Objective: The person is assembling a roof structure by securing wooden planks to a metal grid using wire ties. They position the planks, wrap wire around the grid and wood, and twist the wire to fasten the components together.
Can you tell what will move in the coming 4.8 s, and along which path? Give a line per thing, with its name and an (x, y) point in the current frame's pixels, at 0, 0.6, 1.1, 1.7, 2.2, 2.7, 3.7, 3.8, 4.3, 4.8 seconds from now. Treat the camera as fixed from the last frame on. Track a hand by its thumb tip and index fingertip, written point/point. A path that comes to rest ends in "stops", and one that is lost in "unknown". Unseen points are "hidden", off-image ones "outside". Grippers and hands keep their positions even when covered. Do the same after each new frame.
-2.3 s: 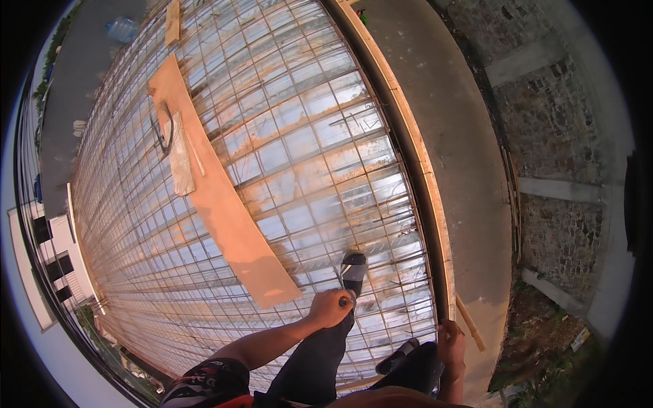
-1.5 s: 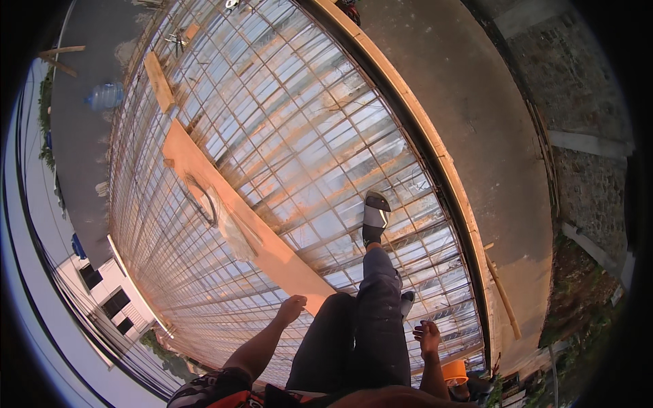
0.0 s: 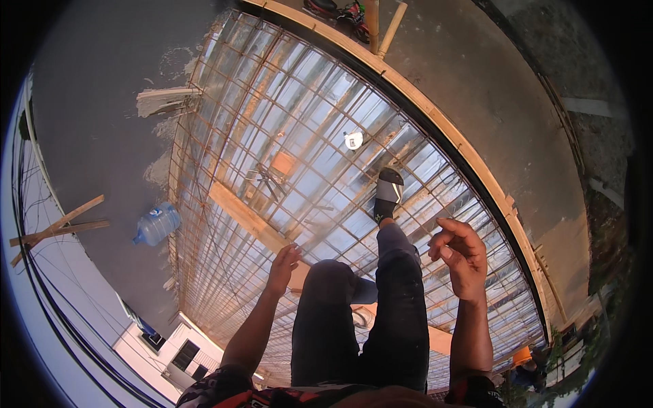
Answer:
white tape measure: (353, 141) (353, 141) (353, 141) (353, 141) (353, 141) hidden hidden hidden (366, 155) (326, 67)
left hand: (291, 249)/(296, 245) (217, 223)/(222, 224) (161, 178)/(165, 182) (186, 205)/(193, 207) (166, 170)/(172, 174) (180, 60)/(185, 64) (245, 5)/(244, 11) (232, 4)/(232, 10) (235, 12)/(229, 13) (238, 41)/(252, 38)
right hand: (441, 252)/(438, 223) (111, 3)/(98, 25) (109, 40)/(110, 38) (156, 50)/(162, 24) (314, 182)/(325, 170) (265, 88)/(276, 86) (285, 40)/(284, 36) (288, 32)/(289, 28) (357, 145)/(373, 158) (325, 63)/(330, 60)

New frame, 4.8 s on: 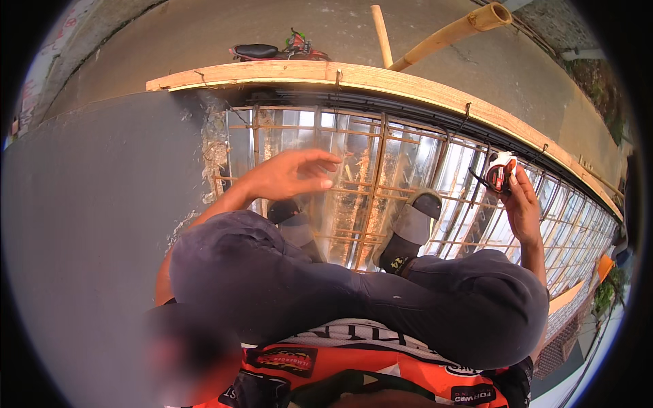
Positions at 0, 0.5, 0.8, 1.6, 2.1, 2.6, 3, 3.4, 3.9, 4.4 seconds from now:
white tape measure: (500, 173) (255, 137) (258, 166) (260, 167) (265, 162) (262, 160) (271, 169) (293, 169) stops
left hand: (330, 185)/(338, 160) (286, 141)/(275, 110) (269, 163)/(263, 148) (265, 162)/(262, 150) (269, 156)/(266, 147) (267, 155)/(263, 145) (275, 164)/(268, 149) (299, 168)/(286, 150) (235, 94)/(227, 94) (223, 99)/(229, 101)
right hand: (515, 176)/(504, 162) (279, 133)/(275, 119) (267, 131)/(272, 139) (272, 122)/(278, 118) (277, 127)/(281, 112) (277, 129)/(281, 113) (277, 122)/(289, 106) (280, 130)/(292, 124) (290, 98)/(301, 95) (292, 121)/(302, 117)

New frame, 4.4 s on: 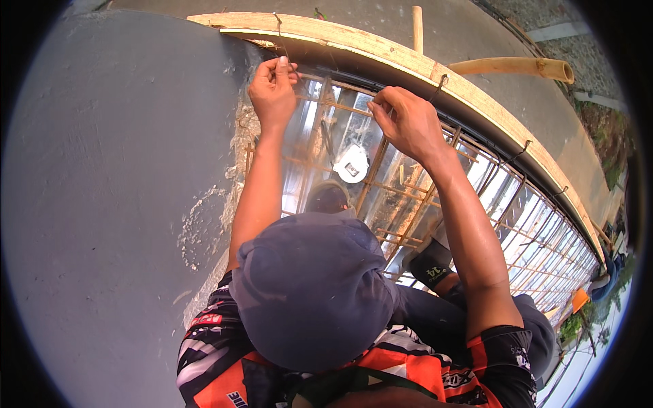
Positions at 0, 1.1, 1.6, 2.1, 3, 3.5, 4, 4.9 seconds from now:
left hand: (285, 58)/(289, 62) (298, 61)/(296, 57) (338, 96)/(336, 90) (413, 87)/(403, 80) (421, 84)/(417, 90) (434, 82)/(424, 80) (434, 81)/(427, 73) (434, 99)/(439, 96)
right hand: (373, 106)/(383, 105) (427, 94)/(427, 95) (431, 105)/(430, 100) (435, 90)/(434, 94) (420, 96)/(416, 87) (451, 85)/(450, 83) (437, 100)/(437, 93) (445, 78)/(447, 77)

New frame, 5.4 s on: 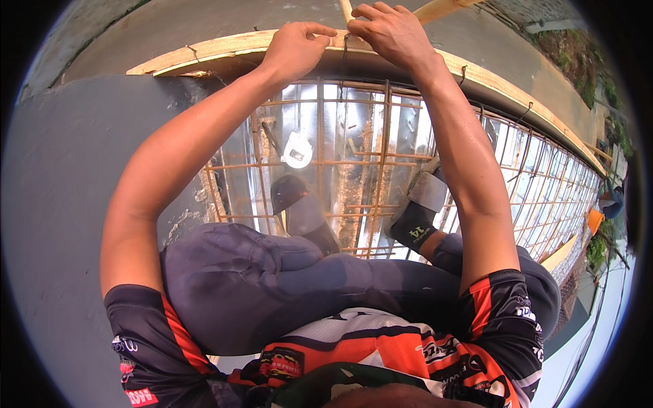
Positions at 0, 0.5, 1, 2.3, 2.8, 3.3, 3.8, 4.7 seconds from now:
left hand: (326, 39)/(330, 35) (335, 47)/(339, 38) (366, 105)/(364, 97) (293, 12)/(279, 18) (283, 18)/(270, 21) (284, 16)/(271, 18) stops
right hand: (361, 29)/(355, 26) (340, 48)/(341, 42) (376, 38)/(377, 34) (360, 34)/(365, 37) (374, 58)/(374, 56) (386, 33)/(380, 19) (353, 43)/(356, 42) (358, 36)/(360, 37)

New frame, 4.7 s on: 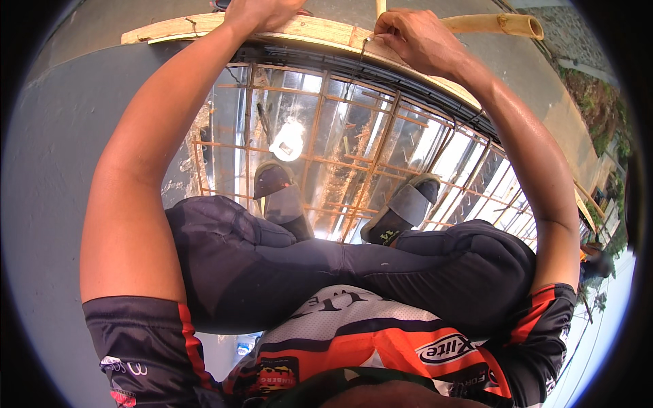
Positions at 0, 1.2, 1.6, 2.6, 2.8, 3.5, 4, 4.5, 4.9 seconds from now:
thin dark wire tie: (364, 49) (354, 43) (339, 43) (350, 57) (349, 49) (345, 63) (339, 61) (340, 56) (339, 63)
left hand: outside (342, 91)/(333, 68) (324, 72)/(317, 80) (336, 65)/(342, 67) (336, 69)/(346, 71) (346, 110)/(349, 110) (324, 102)/(327, 106) (325, 72)/(316, 66) (323, 82)/(316, 85)
right hand: (381, 36)/(383, 36) (453, 149)/(455, 135) (390, 149)/(388, 137) (372, 97)/(368, 77) (364, 85)/(361, 66) (356, 102)/(355, 91) (358, 165)/(350, 148) (353, 95)/(349, 74) (342, 80)/(334, 71)

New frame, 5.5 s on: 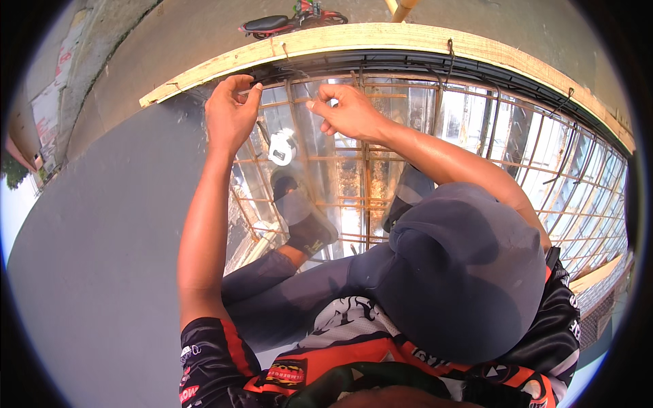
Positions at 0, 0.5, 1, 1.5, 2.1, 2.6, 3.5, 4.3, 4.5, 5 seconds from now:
thin dark wire tie: (289, 67) (282, 83) (287, 79) (286, 77) (288, 69) (288, 71) (284, 74) (287, 70) (288, 64) (288, 64)
left hand: (269, 85)/(261, 85) (315, 114)/(322, 117) (328, 114)/(321, 105) (331, 104)/(330, 98) (328, 100)/(325, 87) (336, 109)/(340, 107) (318, 115)/(329, 111) (308, 108)/(318, 109) (307, 108)/(314, 108) (409, 97)/(401, 80)
right hand: (307, 100)/(319, 111) (336, 161)/(338, 156) (357, 167)/(353, 160) (347, 119)/(345, 110) (332, 100)/(324, 89) (323, 93)/(319, 84) (319, 143)/(311, 131) (359, 132)/(355, 115) (443, 81)/(446, 77) (453, 95)/(453, 86)

